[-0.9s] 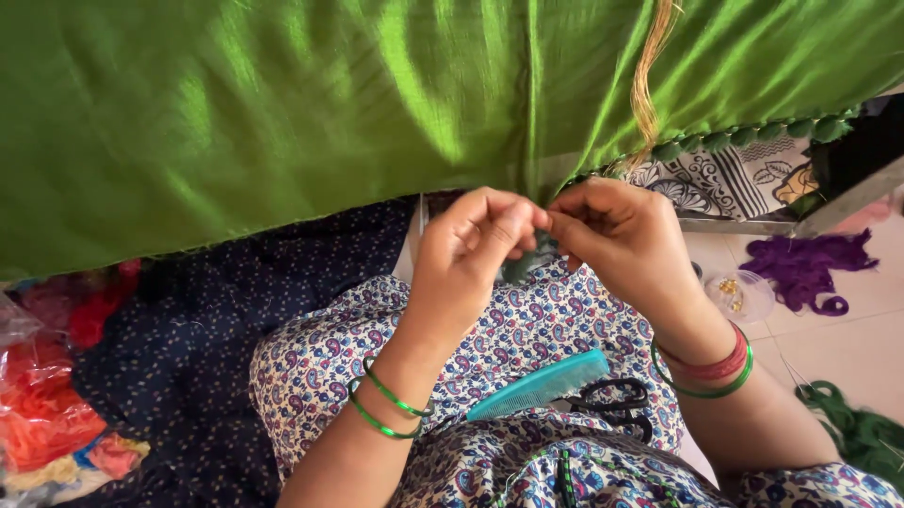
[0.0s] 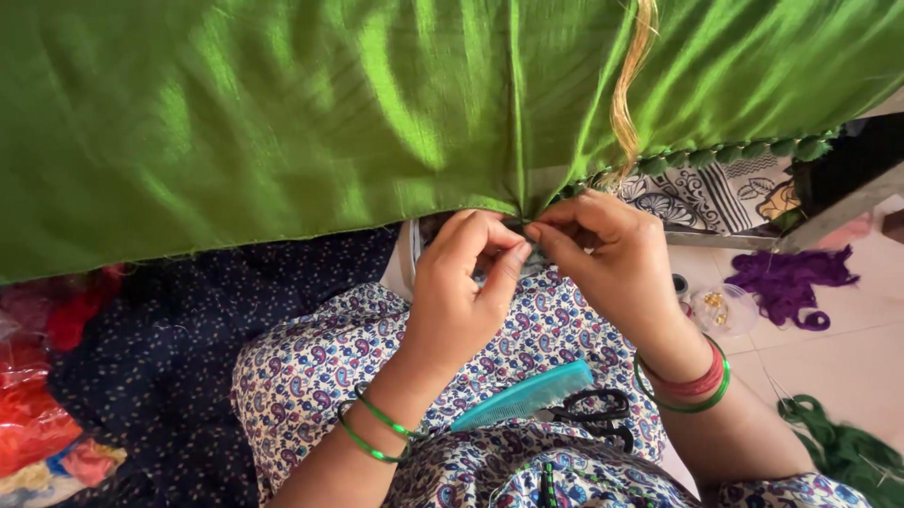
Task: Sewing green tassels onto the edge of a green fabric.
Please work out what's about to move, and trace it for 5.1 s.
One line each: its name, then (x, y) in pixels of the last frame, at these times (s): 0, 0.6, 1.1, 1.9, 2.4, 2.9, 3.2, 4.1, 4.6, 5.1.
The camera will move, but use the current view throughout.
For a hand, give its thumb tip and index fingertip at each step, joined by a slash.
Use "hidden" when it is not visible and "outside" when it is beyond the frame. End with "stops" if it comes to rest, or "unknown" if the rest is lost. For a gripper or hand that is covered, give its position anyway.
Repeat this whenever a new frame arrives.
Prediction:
dark green thread tassel: (520, 233) (513, 255) (508, 273) (524, 250) (517, 278) (523, 273) (521, 258) (520, 277) (511, 264) (528, 241)
left hand: (523, 245)/(512, 243) (531, 246)/(524, 237) (518, 237)/(516, 235) (513, 237)/(510, 231) (519, 248)/(517, 246) (521, 255)/(517, 252) (520, 268)/(515, 259) (508, 267)/(511, 249) (501, 221)/(492, 229) (530, 246)/(527, 232)
right hand: (535, 232)/(541, 224) (564, 233)/(541, 221) (532, 233)/(521, 223) (549, 240)/(548, 230) (539, 246)/(539, 233) (559, 235)/(550, 228) (545, 222)/(550, 213) (558, 245)/(558, 232) (575, 247)/(541, 235) (555, 249)/(554, 239)

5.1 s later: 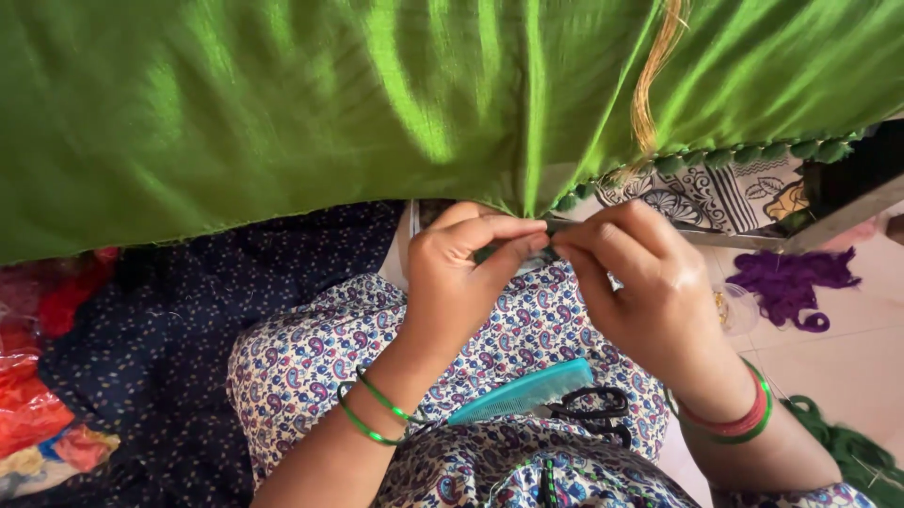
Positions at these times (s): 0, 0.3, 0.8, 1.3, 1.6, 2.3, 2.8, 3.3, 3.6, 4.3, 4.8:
black-handled scissors: (573, 411) (573, 411) (573, 411) (573, 411) (573, 411) (573, 411) (595, 424) (667, 378) (649, 328) (698, 269) (657, 235)
dark green thread tassel: (537, 237) (519, 252) (496, 254) (510, 279) (529, 266) (503, 218) (519, 189) (524, 190) (528, 199) (541, 186) (527, 191)
left hand: (538, 242)/(536, 228) (522, 235)/(516, 230) (513, 229)/(503, 225) (541, 250)/(536, 238) (518, 222)/(514, 231) (508, 244)/(506, 240) (505, 193)/(505, 194) (509, 202)/(504, 206) (502, 219)/(498, 222) (523, 191)/(527, 190) (521, 207)/(534, 209)
right hand: (564, 245)/(564, 235) (550, 218)/(544, 202) (536, 230)/(522, 211) (566, 242)/(566, 229) (574, 232)/(586, 231) (546, 326)/(534, 316) (639, 459)/(620, 429) (695, 462)/(686, 434) (680, 389)/(679, 371) (728, 360)/(761, 309) (697, 317)/(728, 261)

